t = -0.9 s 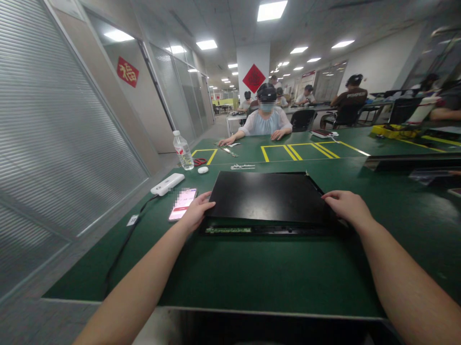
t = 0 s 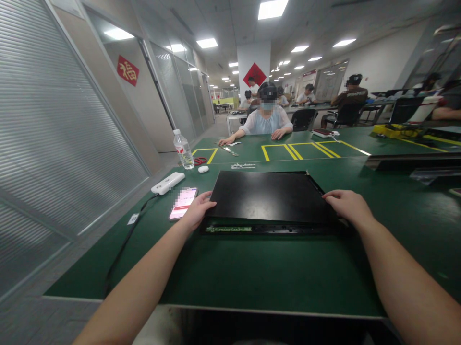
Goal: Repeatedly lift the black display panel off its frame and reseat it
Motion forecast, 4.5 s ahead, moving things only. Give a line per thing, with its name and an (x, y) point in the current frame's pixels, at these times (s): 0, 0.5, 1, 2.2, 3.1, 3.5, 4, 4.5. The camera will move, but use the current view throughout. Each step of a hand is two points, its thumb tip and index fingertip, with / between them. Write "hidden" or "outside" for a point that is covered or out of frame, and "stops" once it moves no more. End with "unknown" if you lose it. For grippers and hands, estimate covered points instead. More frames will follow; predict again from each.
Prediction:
left hand: (218, 205)/(216, 192) (218, 205)/(216, 193) (220, 203)/(216, 192) (217, 201)/(216, 194) (217, 207)/(217, 200) stops

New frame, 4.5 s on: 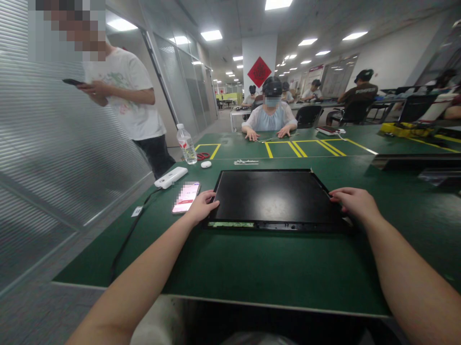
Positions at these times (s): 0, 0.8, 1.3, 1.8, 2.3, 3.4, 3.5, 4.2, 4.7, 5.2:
left hand: (220, 203)/(220, 197) (221, 204)/(220, 197) (221, 204)/(220, 197) (227, 215)/(226, 200) (222, 221)/(226, 210) (222, 220)/(227, 211) (222, 220)/(227, 210) (222, 220)/(226, 211) (223, 219)/(226, 211) (227, 209)/(228, 203)

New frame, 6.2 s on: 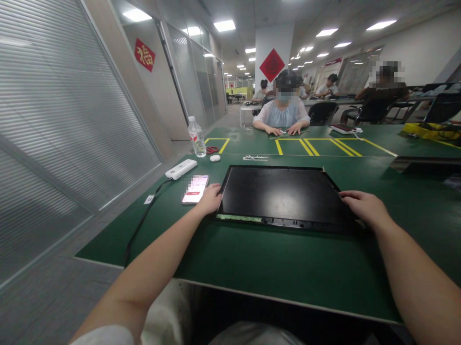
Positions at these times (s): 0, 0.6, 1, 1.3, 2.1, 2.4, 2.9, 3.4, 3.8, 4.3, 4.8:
left hand: (227, 189)/(226, 183) (223, 188)/(225, 181) (223, 186)/(222, 180) (227, 185)/(219, 175) (230, 186)/(228, 181) (229, 187)/(229, 180) (228, 186)/(231, 177) stops

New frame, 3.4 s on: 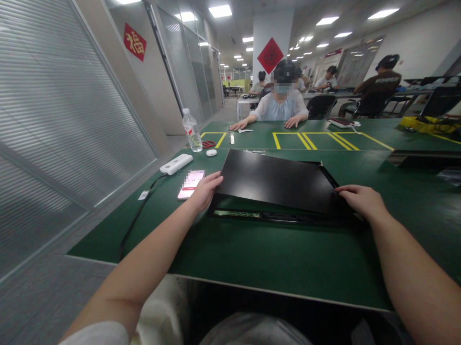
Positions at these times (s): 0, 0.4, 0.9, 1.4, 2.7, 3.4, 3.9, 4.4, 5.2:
black display panel: (277, 179) (276, 179) (277, 180) (277, 180) (278, 179) (278, 178) (278, 177) (280, 174) (318, 168)
right hand: (340, 193)/(336, 193) (337, 194)/(334, 193) (336, 194)/(334, 192) (336, 193)/(337, 186) (336, 191)/(340, 185) (335, 189)/(338, 186) (335, 188)/(338, 186) (339, 184)/(340, 185) (390, 173)/(382, 160)

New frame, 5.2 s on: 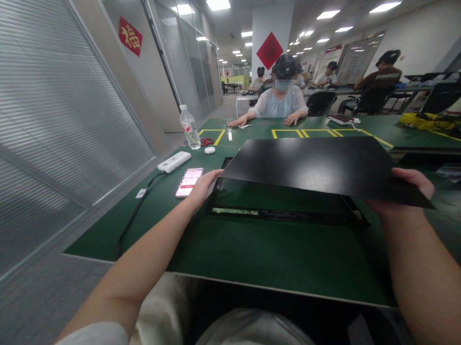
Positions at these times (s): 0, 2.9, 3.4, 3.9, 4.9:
black display panel: (317, 165) hidden hidden (338, 157) (272, 170)
left hand: (219, 171)/(225, 174) (229, 195)/(229, 186) (230, 195)/(230, 187) (224, 180)/(224, 175) (202, 167)/(205, 162)

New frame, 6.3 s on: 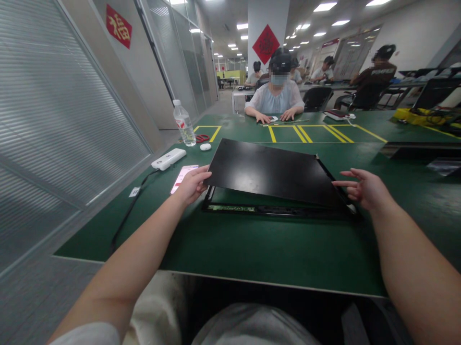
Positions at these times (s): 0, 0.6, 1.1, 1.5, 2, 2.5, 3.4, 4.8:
black display panel: (270, 172) (272, 174) (273, 175) (273, 176) (274, 176) (274, 177) stops
left hand: (213, 176)/(217, 169) (216, 179)/(217, 175) (217, 180)/(217, 175) (217, 184)/(220, 176) (220, 183)/(220, 171) (220, 184)/(221, 172) (222, 183)/(220, 173) (221, 187)/(221, 181)

